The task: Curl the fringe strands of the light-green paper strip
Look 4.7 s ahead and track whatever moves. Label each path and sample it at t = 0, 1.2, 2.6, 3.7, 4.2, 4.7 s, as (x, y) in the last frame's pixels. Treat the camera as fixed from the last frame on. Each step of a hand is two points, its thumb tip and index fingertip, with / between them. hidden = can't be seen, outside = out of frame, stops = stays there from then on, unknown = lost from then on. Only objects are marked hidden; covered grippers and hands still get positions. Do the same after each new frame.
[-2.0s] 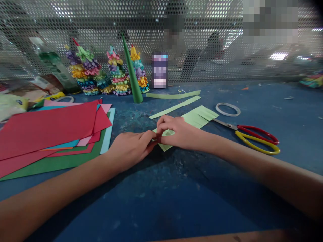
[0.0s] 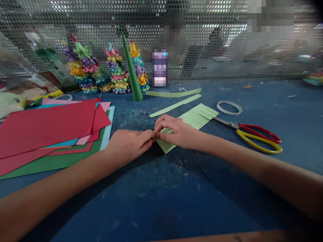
left hand: (152, 139)/(149, 137) (153, 140)/(148, 139) (155, 143)/(150, 137) (151, 140)/(147, 139) (152, 130)/(154, 120) (161, 142)/(155, 136)
right hand: (158, 135)/(158, 137) (157, 137)/(157, 136) (159, 136)/(157, 138) (168, 128)/(165, 129) (174, 116)/(173, 117) (173, 115)/(170, 118)

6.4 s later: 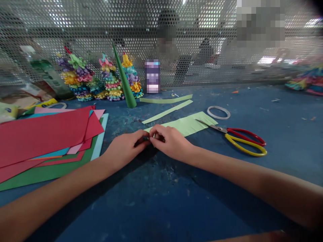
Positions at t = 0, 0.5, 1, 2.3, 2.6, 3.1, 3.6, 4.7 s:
left hand: (148, 142)/(148, 139) (148, 144)/(145, 142) (149, 146)/(148, 143) (150, 147)/(149, 147) (150, 146)/(148, 143) stops
right hand: (153, 139)/(152, 139) (153, 143)/(152, 143) (151, 144)/(154, 145) (158, 145)/(155, 146) (159, 143)/(156, 145) (156, 144)/(154, 146) (158, 146)/(154, 147) (152, 143)/(153, 144)

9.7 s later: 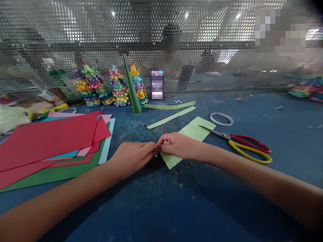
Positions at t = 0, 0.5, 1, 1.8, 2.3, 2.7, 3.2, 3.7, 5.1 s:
wide light-green fringed paper strip: (182, 133) (182, 133) (178, 133) (178, 134) (178, 133) (178, 133) (178, 133) (177, 132) (175, 132)
left hand: (154, 152)/(153, 150) (154, 152)/(150, 148) (147, 142)/(145, 140) (154, 158)/(150, 156) (156, 159)/(154, 155) (156, 158)/(151, 154) (153, 143)/(150, 150) (156, 151)/(154, 148) (150, 152)/(149, 150)

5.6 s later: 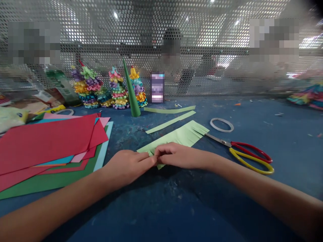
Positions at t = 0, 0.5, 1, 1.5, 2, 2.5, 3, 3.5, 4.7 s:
left hand: (149, 164)/(150, 164) (149, 156)/(147, 156) (150, 164)/(151, 161) (149, 158)/(147, 156) (145, 161)/(148, 160) (149, 162)/(149, 159) (152, 164)/(149, 161) (151, 166)/(148, 164) (151, 167)/(149, 165)
right hand: (162, 160)/(158, 165) (158, 156)/(157, 159) (159, 160)/(155, 164) (159, 158)/(157, 161) (159, 160)/(156, 161) (160, 159)/(157, 161) (158, 160)/(156, 164) (159, 164)/(158, 166) (156, 163)/(155, 165)

